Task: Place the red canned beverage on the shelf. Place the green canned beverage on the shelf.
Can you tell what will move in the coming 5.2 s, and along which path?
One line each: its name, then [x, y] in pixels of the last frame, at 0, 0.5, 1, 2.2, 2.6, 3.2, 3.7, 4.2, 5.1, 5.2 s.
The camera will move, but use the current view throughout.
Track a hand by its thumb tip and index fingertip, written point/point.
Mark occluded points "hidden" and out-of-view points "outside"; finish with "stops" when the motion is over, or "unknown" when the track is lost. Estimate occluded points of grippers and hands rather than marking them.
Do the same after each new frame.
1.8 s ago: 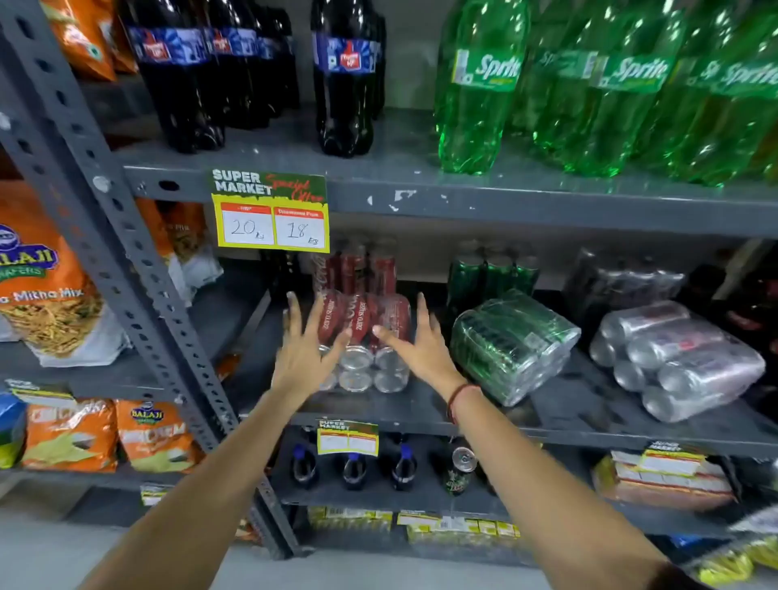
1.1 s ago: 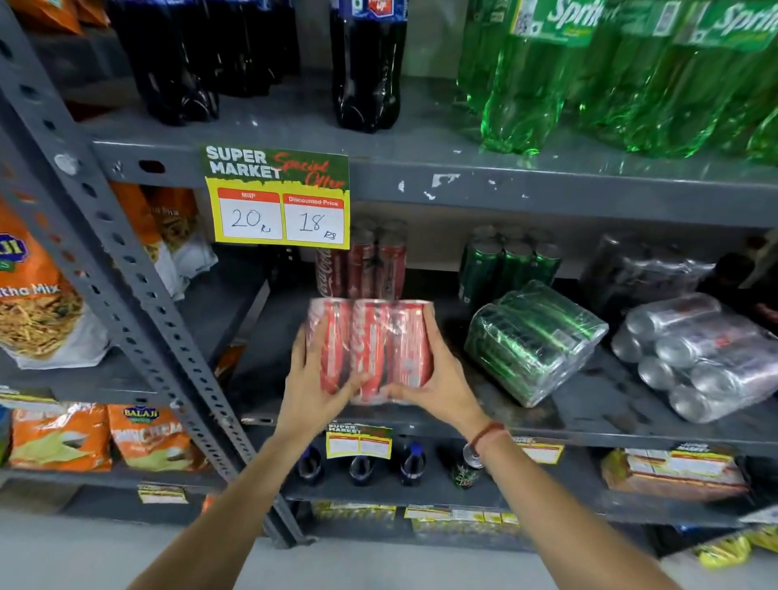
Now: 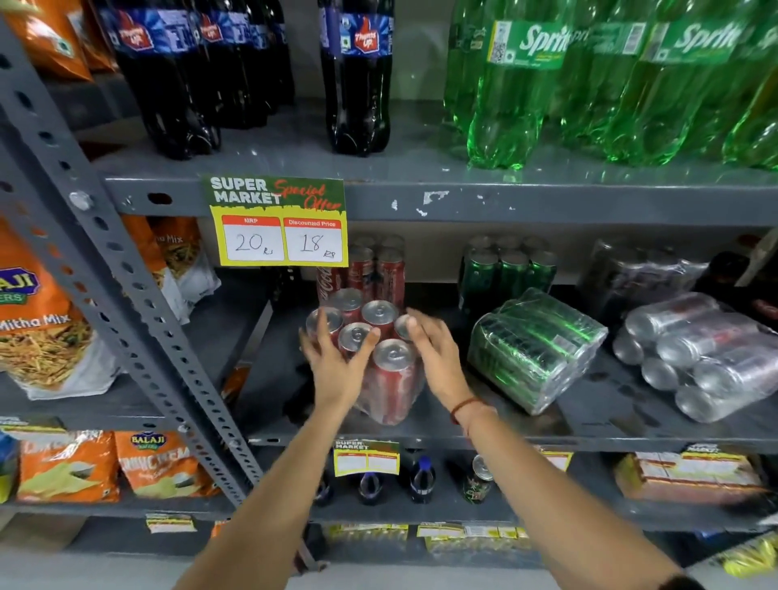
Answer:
red Coca-Cola can six-pack: [368, 355] [365, 357] [355, 347] [342, 344] stops
green Sprite can six-pack: [536, 349] [536, 349] [536, 349] [536, 348] [539, 347] [562, 341] [562, 347] [564, 352] [540, 347] [539, 345]
left hand: [374, 331]/[324, 307] [327, 312]/[301, 301] [379, 376]/[298, 321] [568, 333]/[467, 327] [570, 348]/[465, 337] [566, 393]/[500, 307] [585, 359]/[510, 317] [562, 330]/[513, 299] [560, 371]/[501, 312] [537, 369]/[498, 307]
right hand: [406, 317]/[402, 312] [408, 317]/[416, 304] [378, 319]/[390, 300] [554, 326]/[572, 300] [548, 323]/[554, 306] [578, 369]/[624, 315] [609, 316]/[616, 285] [609, 346]/[596, 329] [565, 324]/[572, 305] [558, 333]/[579, 313]

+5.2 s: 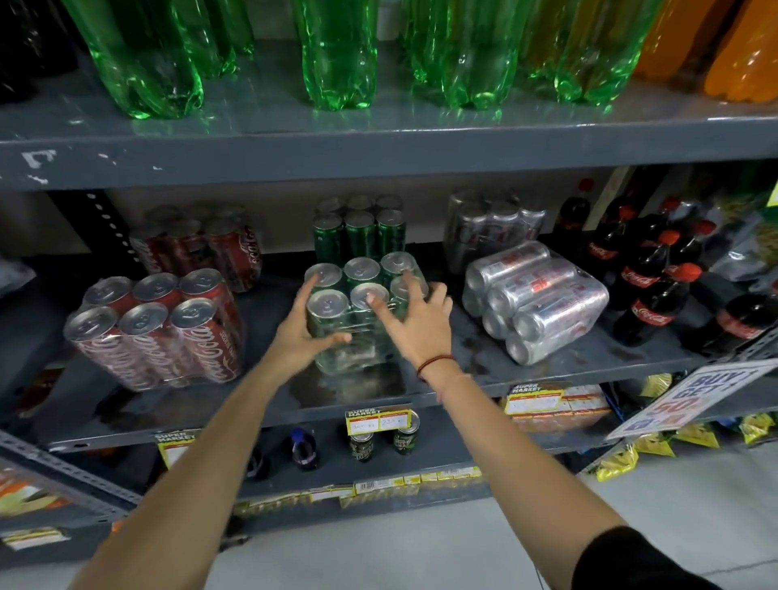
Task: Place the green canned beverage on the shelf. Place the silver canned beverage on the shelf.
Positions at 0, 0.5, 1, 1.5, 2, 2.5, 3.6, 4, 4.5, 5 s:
silver Diet Coke can six-pack: [535, 300] [535, 300] [540, 297] [534, 302] [524, 299] [514, 297] [523, 303] [520, 301] [528, 289] [542, 307]
left hand: [354, 337]/[321, 276] [339, 340]/[319, 273] [538, 292]/[515, 238] [540, 312]/[512, 252] [543, 343]/[476, 275] [514, 345]/[454, 290] [527, 267]/[517, 239] [584, 328]/[492, 275] [530, 316]/[492, 247] [534, 338]/[511, 266]
right hand: [373, 298]/[405, 274] [383, 302]/[415, 276] [556, 288]/[619, 281] [551, 291]/[580, 284] [542, 313]/[580, 262] [536, 310]/[563, 270] [580, 277]/[592, 271] [531, 266]/[540, 242] [548, 306]/[562, 249] [566, 332]/[578, 263]

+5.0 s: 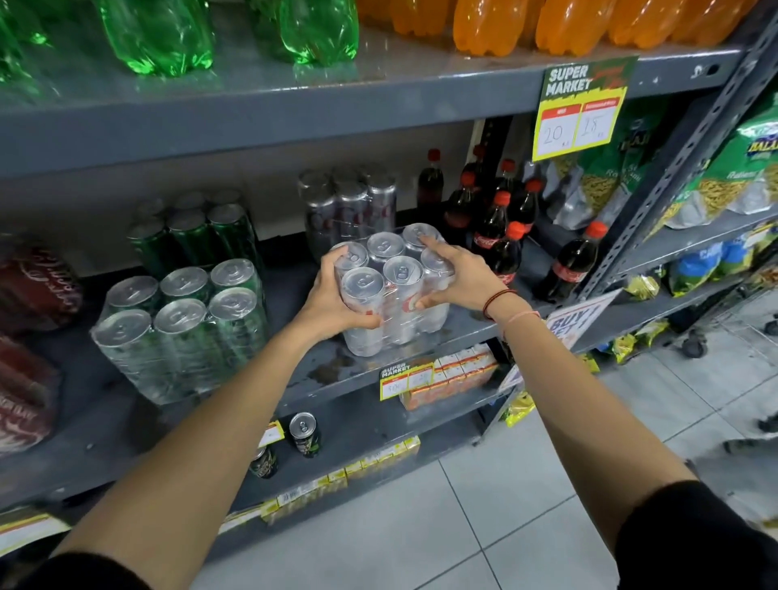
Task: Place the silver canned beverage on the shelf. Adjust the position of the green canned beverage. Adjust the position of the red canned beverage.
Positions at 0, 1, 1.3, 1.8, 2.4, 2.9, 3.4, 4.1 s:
red Coca-Cola can six-pack: [24, 395] [24, 395] [24, 395] [24, 395] [24, 395] [24, 395] [24, 395] [37, 374]
green Sprite can six-pack: [182, 328] [182, 328] [182, 328] [197, 332] [211, 344] [214, 358] [199, 363] [202, 361]
silver Diet Coke can six-pack: [391, 287] [404, 297] [407, 298] [420, 292] stops
left hand: [381, 321]/[352, 250] [387, 337]/[356, 259] [325, 308]/[265, 232] [175, 357]/[104, 284] [184, 388]/[118, 305] [184, 404]/[123, 315] [145, 408]/[74, 341] outside
right hand: [414, 308]/[419, 236] [426, 321]/[430, 248] [403, 289]/[447, 216] [194, 361]/[221, 268] [216, 369]/[226, 286] [221, 385]/[232, 298] [186, 378]/[223, 293] outside

